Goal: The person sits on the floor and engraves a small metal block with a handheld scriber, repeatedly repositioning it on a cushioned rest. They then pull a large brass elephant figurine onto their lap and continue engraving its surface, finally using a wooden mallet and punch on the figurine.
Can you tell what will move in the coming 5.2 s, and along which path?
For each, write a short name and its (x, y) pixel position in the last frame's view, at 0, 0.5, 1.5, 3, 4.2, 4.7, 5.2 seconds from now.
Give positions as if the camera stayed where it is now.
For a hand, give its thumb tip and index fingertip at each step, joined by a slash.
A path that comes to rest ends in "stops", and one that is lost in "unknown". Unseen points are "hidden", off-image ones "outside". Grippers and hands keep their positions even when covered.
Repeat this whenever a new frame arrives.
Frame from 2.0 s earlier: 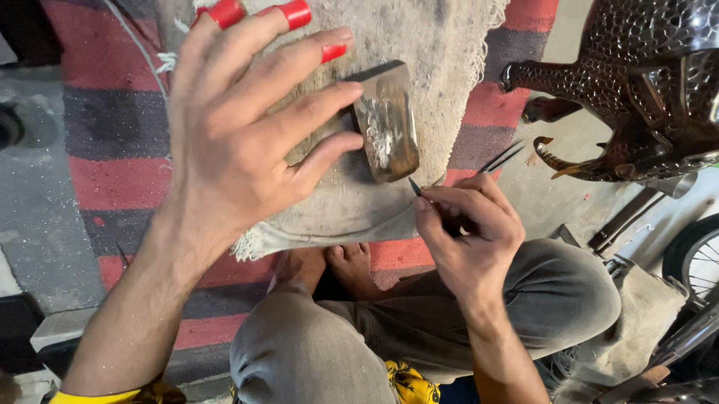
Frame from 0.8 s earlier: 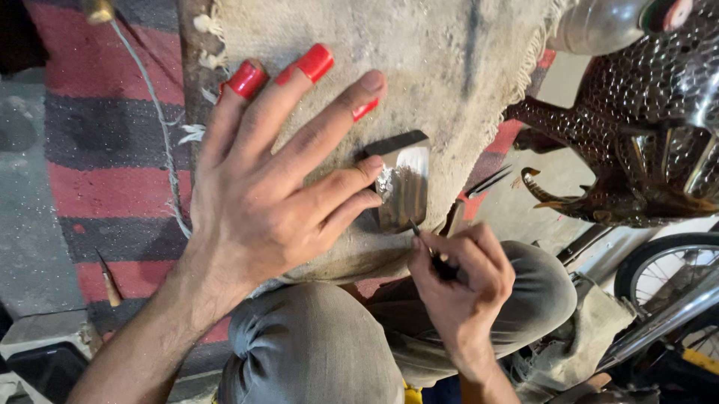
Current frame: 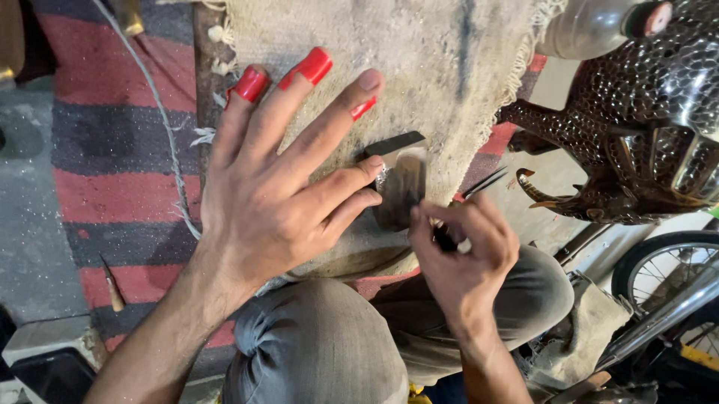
black-handled engraving scriber: (442, 235) (440, 247) (432, 254) (440, 246) (445, 244) (441, 252) (438, 253)
right hand: (421, 216)/(432, 213) (418, 226)/(429, 221) (414, 232)/(422, 227) (420, 222)/(430, 222) (424, 223)/(433, 220) (421, 228)/(432, 224) (418, 228)/(428, 225)

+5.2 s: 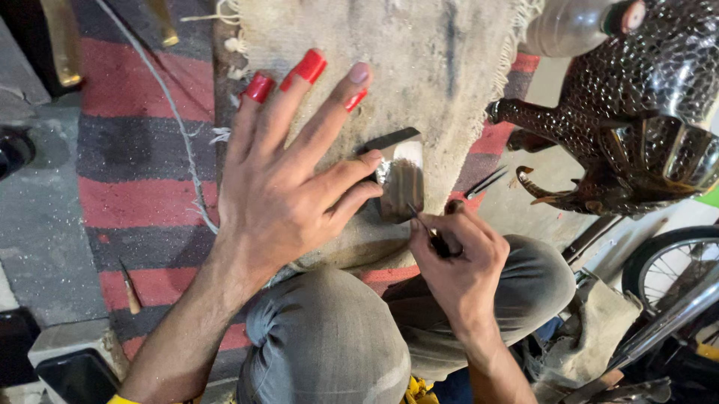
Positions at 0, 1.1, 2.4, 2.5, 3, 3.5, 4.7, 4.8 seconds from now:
black-handled engraving scriber: (436, 239) (433, 219) (459, 217) (461, 221) (532, 347) outside hidden hidden
left hand: (378, 190)/(369, 162) (377, 190)/(368, 167) outside/(356, 348) outside/(333, 345) (494, 395)/(504, 346) outside outside outside
right hand: (416, 217)/(425, 214) (414, 198)/(423, 194) (443, 193)/(449, 194) (448, 201)/(454, 201) (507, 347)/(518, 330) outside outside outside

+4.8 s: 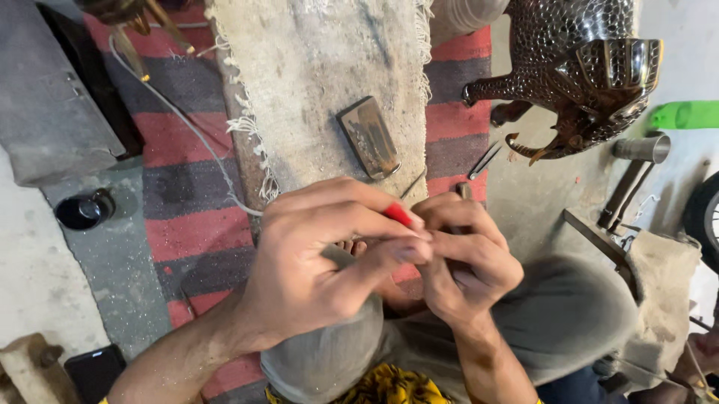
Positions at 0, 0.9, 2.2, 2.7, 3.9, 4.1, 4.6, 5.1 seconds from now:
black-handled engraving scriber: hidden (382, 136) (506, 248) (598, 136) (490, 64) outside outside outside
small rectangular sharpening block: (368, 138) (360, 146) (496, 226) stops
grey cord: (236, 200) (236, 200) (376, 229) (350, 153) outside stops
cloth-covered low wooden stool: (328, 67) (328, 67) (328, 67) (328, 67) (345, 51) outside outside outside
left hand: (412, 252)/(409, 237) (262, 241)/(256, 194) (315, 245)/(310, 235) outside (323, 77)/(234, 45) outside outside outside
right hand: (413, 243)/(422, 235) (357, 148)/(391, 124) (475, 239)/(512, 238) (581, 110)/(589, 121) (458, 7)/(477, 42) outside outside outside

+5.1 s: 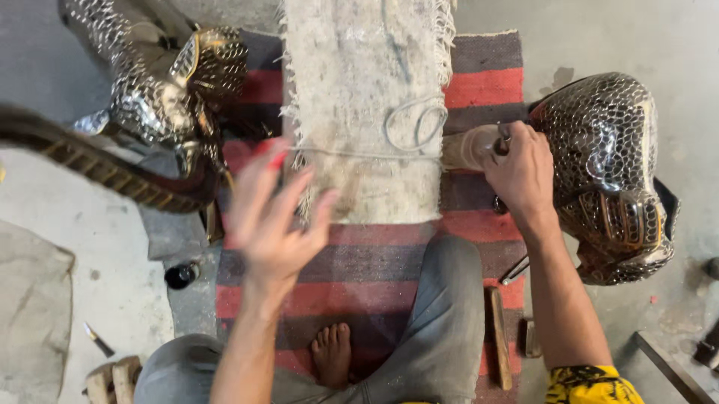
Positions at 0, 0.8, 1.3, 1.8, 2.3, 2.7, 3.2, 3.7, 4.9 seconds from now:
black-handled engraving scriber: (502, 137) (578, 26) (371, 51) (176, 74) (171, 120) (167, 153) (200, 251) hidden hidden
plastic bottle with red cap: (472, 149) (511, 68) (513, 73) stops
brass elephant with long raised trunk: (146, 79) (151, 67) (168, 113) (185, 135) (187, 144) (183, 154) (187, 158) (205, 189) (226, 206)
left hand: (326, 190)/(303, 168) outside/(13, 119) (67, 365)/(104, 346) outside/(152, 388) (114, 389)/(156, 390) outside outside outside outside/(21, 208)
right hand: (483, 150)/(501, 127) (537, 24)/(575, 15) (258, 3)/(268, 55) (104, 25)/(107, 55) (53, 42)/(47, 75) (81, 80)/(60, 114) (120, 267)/(147, 251) outside outside

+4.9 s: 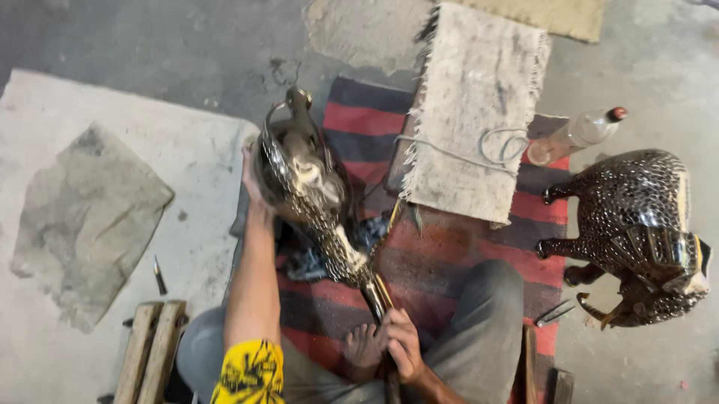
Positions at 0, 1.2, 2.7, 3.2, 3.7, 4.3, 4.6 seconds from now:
black-handled engraving scriber: hidden hidden (544, 244) (510, 207) (500, 207) stops
brass elephant with long raised trunk: (309, 191) (444, 242) (426, 228) stops
left hand: (231, 116)/(276, 95) (390, 185)/(370, 161) (453, 329)/(419, 269) (448, 317)/(417, 268) (447, 311)/(417, 266) stops
right hand: (383, 340)/(378, 340) (530, 351)/(512, 369) (525, 255)/(548, 226) (479, 212)/(488, 203) (473, 213)/(485, 205) (474, 210)/(479, 201) (471, 212)/(478, 202)

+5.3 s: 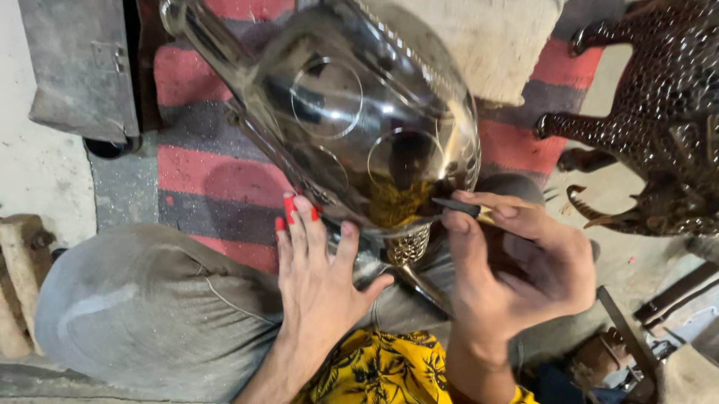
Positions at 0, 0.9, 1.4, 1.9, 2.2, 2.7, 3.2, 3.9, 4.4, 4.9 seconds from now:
black-handled engraving scriber: (494, 215) (464, 222) (445, 236) (458, 231) (534, 215) (475, 349) (483, 379) (422, 289) (419, 270) (425, 280)
brass elephant with long raised trunk: (365, 123) (373, 124) (370, 123) (374, 118) (368, 122) (375, 132) (368, 139) (360, 159) stops
left hand: (387, 282)/(347, 220) (385, 280)/(354, 215) (388, 279)/(353, 214) (383, 283)/(352, 214) (357, 281)/(372, 254) (337, 302)/(338, 298) (329, 324)/(332, 317) (315, 313)/(319, 303) stops
right hand: (462, 212)/(511, 218) (448, 211)/(490, 225) (433, 219)/(470, 235) (445, 222)/(485, 235) (516, 222)/(554, 221) (457, 349)/(463, 341) (472, 397)/(477, 388) (375, 255)/(388, 285) (377, 236)/(397, 267) (375, 246)/(393, 272)

